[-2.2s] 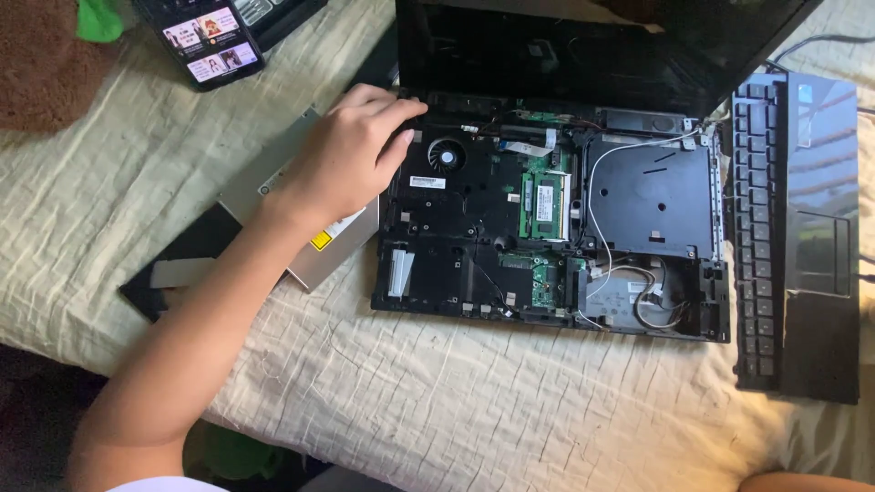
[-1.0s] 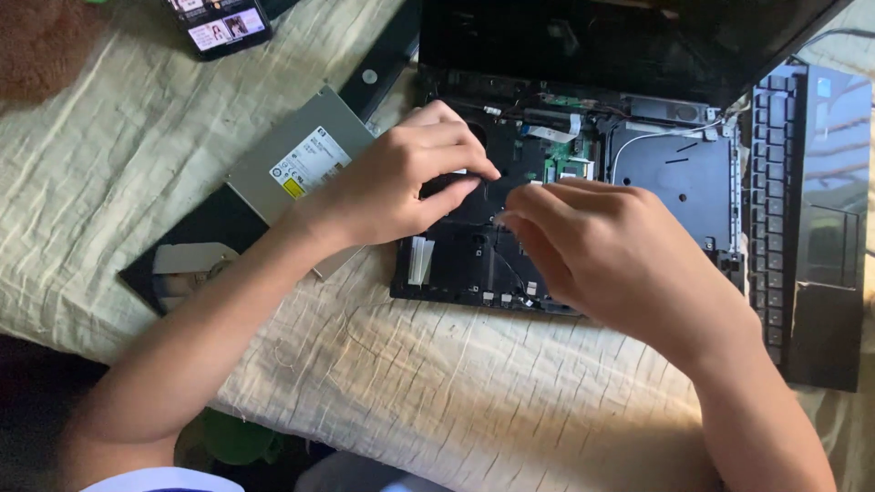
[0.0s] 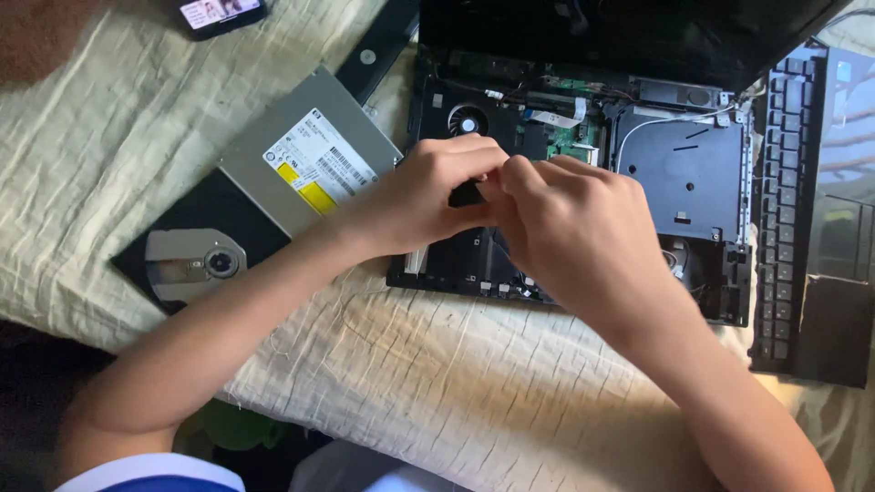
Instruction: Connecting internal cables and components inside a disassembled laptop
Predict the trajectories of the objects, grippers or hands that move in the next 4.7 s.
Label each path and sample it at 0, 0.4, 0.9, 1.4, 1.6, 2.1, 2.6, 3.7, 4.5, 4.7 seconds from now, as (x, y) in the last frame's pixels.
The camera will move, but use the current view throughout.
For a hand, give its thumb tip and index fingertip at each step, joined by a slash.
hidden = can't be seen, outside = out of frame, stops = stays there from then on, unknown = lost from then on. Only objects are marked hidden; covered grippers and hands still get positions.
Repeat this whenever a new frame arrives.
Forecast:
left hand: (504, 221)/(509, 199) (501, 214)/(510, 198) (485, 212)/(508, 210) (499, 216)/(517, 204) (499, 213)/(517, 203) (509, 227)/(509, 196) (499, 210)/(507, 201) (496, 215)/(497, 198) stops
right hand: (500, 184)/(519, 198) (499, 175)/(540, 213) (529, 219)/(513, 210) (521, 199)/(511, 188) (511, 194)/(511, 187) (485, 187)/(520, 197) (474, 180)/(532, 207) (484, 178)/(519, 213) (523, 203)/(520, 201) (523, 202)/(513, 197)

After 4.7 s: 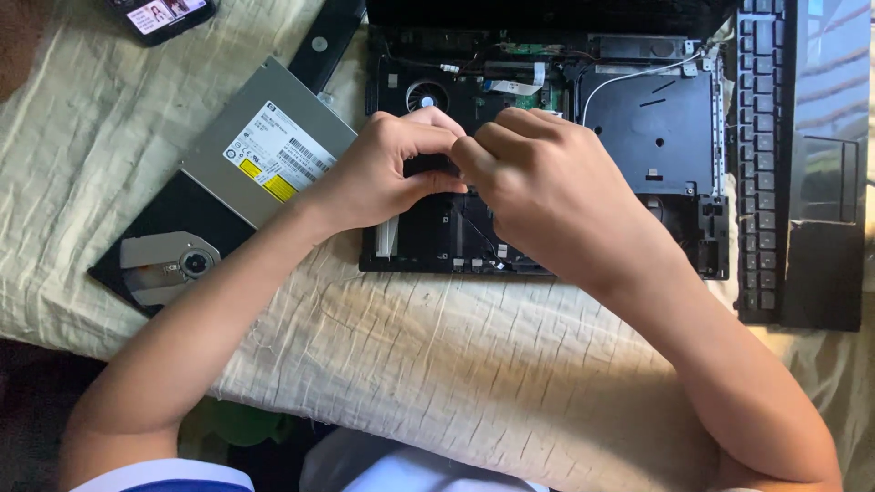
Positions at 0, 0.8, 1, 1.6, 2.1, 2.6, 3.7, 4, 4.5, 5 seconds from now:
left hand: (466, 193)/(473, 174) (444, 181)/(450, 159) (404, 189)/(430, 165) (403, 189)/(428, 164) (395, 189)/(430, 165) (412, 201)/(420, 155) (411, 188)/(434, 166) (426, 201)/(413, 147) (404, 186)/(428, 172) (406, 188)/(430, 168)
right hand: (485, 170)/(474, 166) (477, 163)/(459, 157) (451, 168)/(419, 149) (442, 170)/(410, 147) (436, 168)/(416, 160) (402, 149)/(421, 150) (435, 160)/(397, 132) (403, 164)/(395, 132) (398, 154)/(421, 149) (430, 157)/(422, 149)

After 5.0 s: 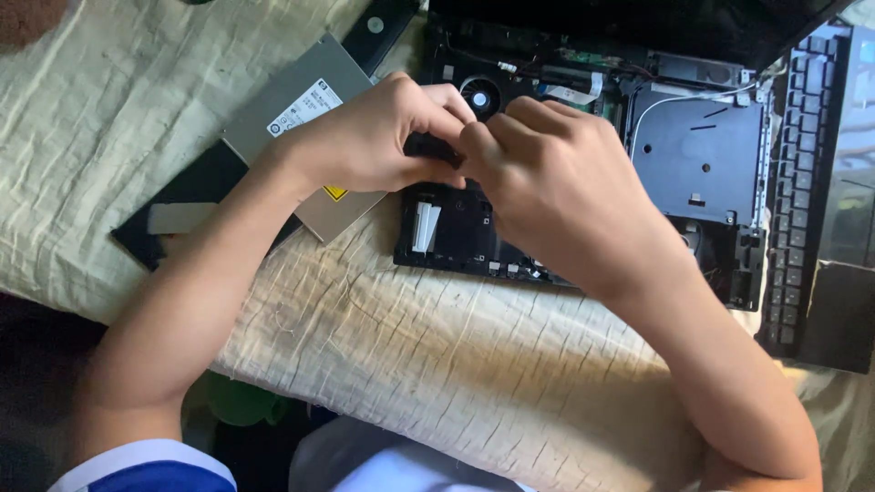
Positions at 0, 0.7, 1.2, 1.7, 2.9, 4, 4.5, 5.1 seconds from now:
left hand: (451, 185)/(481, 167) (475, 194)/(469, 159) (482, 163)/(473, 125) (478, 161)/(472, 123) (476, 155)/(475, 121) (472, 143)/(472, 119) (456, 151)/(477, 140) (459, 154)/(472, 129)
right hand: (487, 157)/(482, 148) (482, 153)/(478, 131) (474, 121)/(473, 115) (472, 122)/(475, 119) (464, 115)/(482, 96) (440, 105)/(494, 121) (476, 132)/(469, 119) (451, 100)/(491, 140)

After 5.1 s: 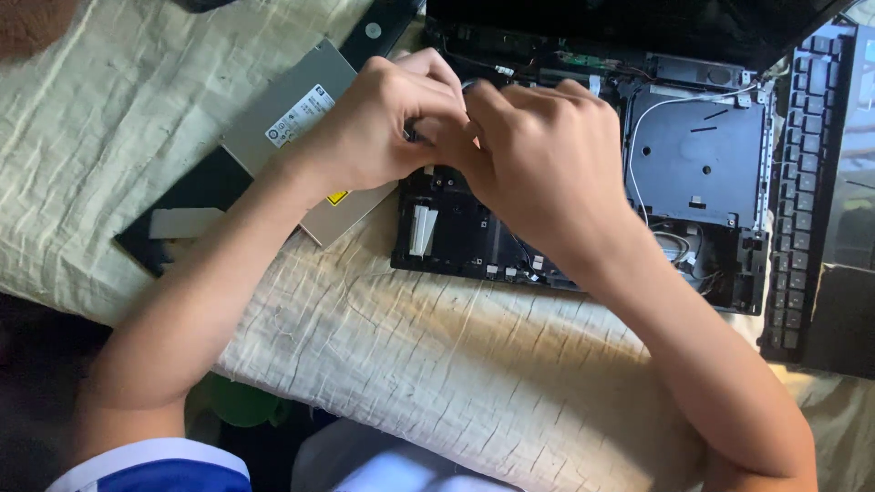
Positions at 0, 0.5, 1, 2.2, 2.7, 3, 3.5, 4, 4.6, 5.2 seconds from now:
small white screwdriver: hidden (460, 146) (459, 149) hidden hidden hidden (586, 33) (555, 48) (548, 72) (559, 61)
left hand: (460, 159)/(474, 134) (452, 152)/(463, 153) (449, 147)/(457, 114) (442, 124)/(441, 120) (432, 112)/(432, 107) (436, 109)/(436, 105) (431, 109)/(431, 106) (436, 109)/(434, 110) (495, 113)/(471, 57) (455, 58)/(456, 49)
right hand: (452, 106)/(491, 145) (477, 131)/(474, 137) (469, 128)/(485, 132) unknown

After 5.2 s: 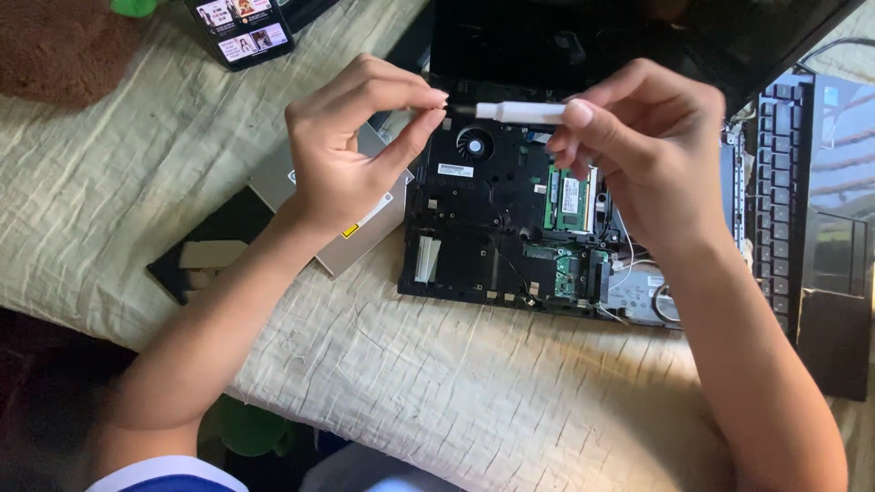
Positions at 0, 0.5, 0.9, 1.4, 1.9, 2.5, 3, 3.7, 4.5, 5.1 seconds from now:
small white screwdriver: (525, 113) (539, 126) (530, 133) (531, 138) (526, 143) (492, 174) (460, 186) (459, 185) (458, 187) (465, 185)
left hand: (440, 113)/(440, 106) (444, 117)/(448, 105) (457, 134)/(453, 117) (458, 137)/(454, 125) (459, 147)/(460, 138) (466, 196)/(467, 163) (455, 212)/(457, 190) (459, 219)/(455, 191) (460, 218)/(454, 192) (459, 233)/(454, 182)
right hand: (571, 120)/(579, 115) (573, 141)/(606, 121) (555, 151)/(583, 128) (556, 153)/(585, 129) (551, 147)/(572, 129) (506, 171)/(508, 155) (453, 192)/(447, 178) (454, 190)/(444, 175) (455, 191)/(443, 178) (437, 189)/(461, 183)

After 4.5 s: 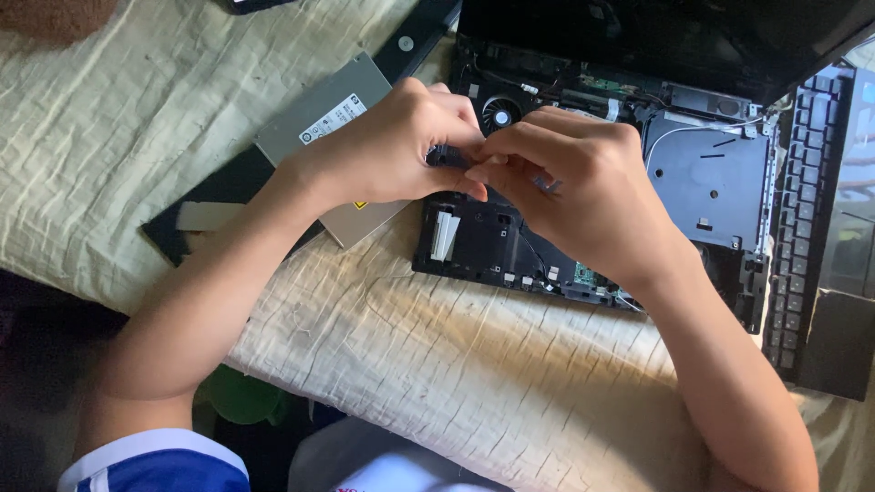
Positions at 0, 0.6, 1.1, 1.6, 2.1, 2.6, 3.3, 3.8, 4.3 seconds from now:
small white screwdriver: (492, 161) (498, 159) (480, 167) (478, 166) (475, 166) (473, 174) (477, 173) (475, 178) (488, 165)
left hand: (485, 195)/(482, 165) (483, 211)/(484, 155) (466, 197)/(487, 173) (480, 216)/(492, 152) (456, 191)/(488, 180) (470, 207)/(506, 136) (462, 202)/(474, 180) (460, 204)/(510, 141) (467, 195)/(510, 150)
right hand: (487, 165)/(477, 151) (465, 161)/(494, 156) (478, 176)/(483, 154) (468, 149)/(499, 160) (488, 167)/(475, 155) (481, 155)/(479, 147) (490, 176)/(485, 162) (476, 179)/(456, 135) (484, 171)/(489, 174)

